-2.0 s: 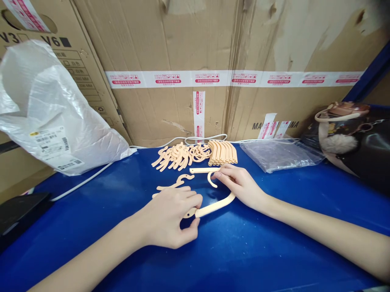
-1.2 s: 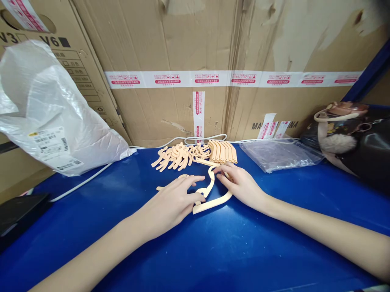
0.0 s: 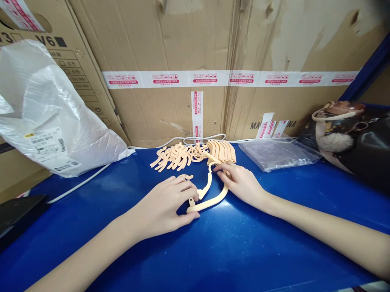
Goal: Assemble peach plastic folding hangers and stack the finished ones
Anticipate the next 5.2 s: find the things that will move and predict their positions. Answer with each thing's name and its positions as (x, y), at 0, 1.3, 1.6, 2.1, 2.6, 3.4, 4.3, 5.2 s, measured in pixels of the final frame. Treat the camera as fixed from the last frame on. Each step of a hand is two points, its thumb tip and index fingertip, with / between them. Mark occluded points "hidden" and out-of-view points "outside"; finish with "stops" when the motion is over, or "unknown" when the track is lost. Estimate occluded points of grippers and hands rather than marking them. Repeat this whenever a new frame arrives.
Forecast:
peach folding hanger: (216, 191) (208, 190) (208, 193) (211, 221) (209, 226) (182, 198) (189, 203) (202, 196)
peach hanger end piece: hidden hidden hidden hidden hidden (231, 188) hidden (219, 189)
left hand: (197, 214)/(196, 206) (190, 200)/(201, 202) (189, 198)/(197, 202) (197, 208)/(187, 211) (201, 213)/(195, 206) (184, 182)/(188, 184) (205, 209)/(199, 200) (207, 199)/(204, 200)
right hand: (221, 172)/(214, 172) (216, 182)/(210, 178) (215, 187)/(203, 175) (209, 203)/(204, 205) (190, 178)/(190, 175) (217, 177)/(219, 185) (217, 183)/(214, 184) (214, 194)/(220, 200)

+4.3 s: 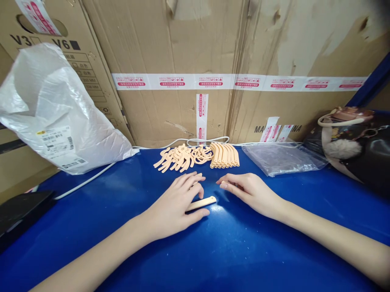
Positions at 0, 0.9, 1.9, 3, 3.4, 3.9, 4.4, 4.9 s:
peach folding hanger: (193, 204) (207, 198) (208, 197) (209, 197) (209, 198) (208, 200) (202, 203) (190, 209)
peach hanger end piece: hidden (224, 192) hidden (225, 193) (226, 196) (228, 200) (230, 203) (221, 200)
left hand: (209, 211)/(203, 202) (211, 202)/(208, 202) (210, 203)/(211, 202) (211, 203)/(211, 201) (210, 203)/(215, 201) (210, 205)/(211, 208) (212, 208)/(208, 208) (196, 197)/(202, 184)
right hand: (221, 185)/(218, 186) (218, 197)/(224, 203) (218, 199)/(226, 202) (219, 196)/(225, 201) (220, 200)/(226, 200) (220, 201)/(227, 203) (220, 205)/(229, 208) (228, 211)/(222, 213)

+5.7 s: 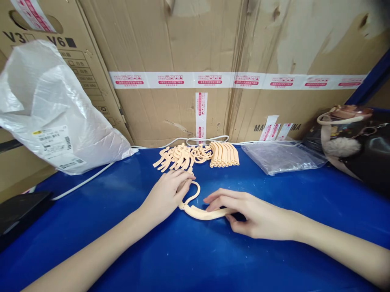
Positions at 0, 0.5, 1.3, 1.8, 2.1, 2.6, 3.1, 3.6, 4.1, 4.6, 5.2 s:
peach folding hanger: (196, 208) (210, 203) (212, 203) (184, 197) (174, 190) (170, 182) (169, 180) (166, 181) stops
peach hanger end piece: (204, 211) (222, 191) (202, 191) (172, 188) (163, 181) (160, 175) stops
left hand: (190, 181)/(196, 181) (187, 191)/(205, 174) (196, 214)/(213, 183) (175, 207)/(181, 188) (165, 197)/(172, 181) (164, 188)/(162, 176) (161, 187)/(162, 174) (212, 216)/(217, 186) (209, 213)/(213, 190) stops
right hand: (233, 220)/(208, 216) (238, 188)/(221, 189) (234, 192)/(215, 187) (230, 190)/(218, 190) (228, 193)/(217, 191) (228, 193)/(218, 191) (228, 193)/(217, 192) (228, 193)/(217, 190) (238, 163)/(231, 162) (233, 147)/(237, 145) (237, 145)/(240, 142)

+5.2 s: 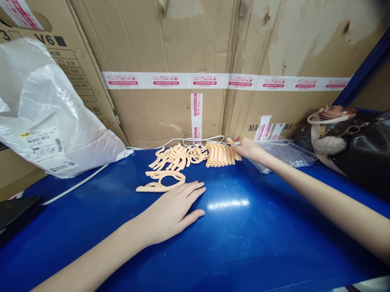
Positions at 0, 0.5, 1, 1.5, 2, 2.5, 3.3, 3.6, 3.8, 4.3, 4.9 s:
curved peach hanger arm: (234, 151) (210, 202) (213, 205) (214, 205) (218, 206) stops
curved peach hanger arm: (237, 150) (210, 196) (213, 198) (214, 200) stops
peach hanger hook: hidden hidden hidden hidden hidden (202, 151) (219, 181) (221, 182) stops
peach hanger end piece: hidden hidden hidden hidden hidden hidden hidden hidden hidden (159, 152) (152, 151)
left hand: (205, 213)/(209, 191) (207, 207)/(206, 196) (200, 206)/(196, 208) (202, 209)/(196, 204) (199, 204)/(192, 202) (199, 206)/(191, 202) (199, 198)/(188, 195) (162, 152)/(159, 156) (159, 151)/(154, 153) (161, 151)/(158, 150) (162, 141)/(158, 146)
right hand: (232, 144)/(235, 142) (222, 207)/(209, 194) (220, 208)/(216, 201) (222, 212)/(217, 201) (213, 169)/(212, 168) (202, 155)/(203, 157) (226, 189)/(227, 191) (230, 187)/(232, 190) (231, 187)/(234, 190) stops

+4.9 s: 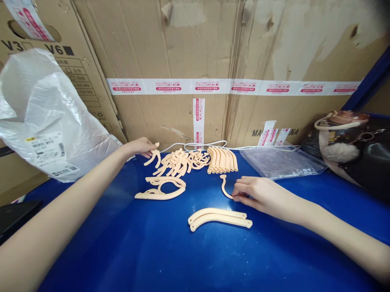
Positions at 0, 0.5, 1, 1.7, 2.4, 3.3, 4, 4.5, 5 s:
peach hanger hook: (225, 191) (226, 193) (227, 197) (227, 197) (227, 197) hidden (233, 190) (233, 191) (237, 193)
peach hanger end piece: (152, 157) (160, 167) (191, 210) (184, 214) (202, 192) (206, 187) stops
peach hanger end piece: (158, 158) (169, 175) (196, 215) (190, 214) (202, 196) hidden (216, 184) stops
right hand: (235, 197)/(238, 201) (219, 194)/(214, 187) (206, 190)/(210, 184) (207, 196)/(209, 187) (214, 183)/(215, 182) (216, 184)/(218, 182) (235, 180)/(231, 179) (235, 183)/(228, 180) (237, 182)/(234, 183)

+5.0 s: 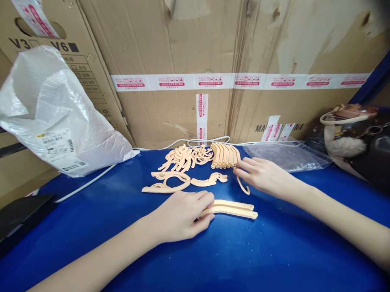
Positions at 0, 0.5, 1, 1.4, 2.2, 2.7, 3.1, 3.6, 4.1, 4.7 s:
curved peach hanger arm: (227, 210) (232, 213) (231, 214) (196, 208) (201, 199) (203, 194) (213, 197) (217, 198) (219, 199) (214, 198)
peach hanger hook: (241, 185) (236, 172) (234, 173) (234, 173) (234, 171) (236, 172) (237, 173) (231, 177) stops
left hand: (212, 216)/(206, 215) (214, 216)/(204, 220) (206, 178)/(204, 184) (204, 173)/(205, 182) (205, 205)/(202, 210) (207, 197)/(208, 202) (215, 204)/(219, 202) (218, 206)/(222, 194) (218, 208)/(223, 193) (216, 202)/(221, 185)
right hand: (241, 176)/(238, 177) (224, 186)/(226, 185) (226, 189)/(225, 191) (227, 186)/(226, 190) (229, 182)/(226, 189) (229, 182)/(231, 181) (232, 185)/(232, 177) (230, 188)/(227, 177) (229, 190)/(226, 179) (227, 187)/(218, 164)

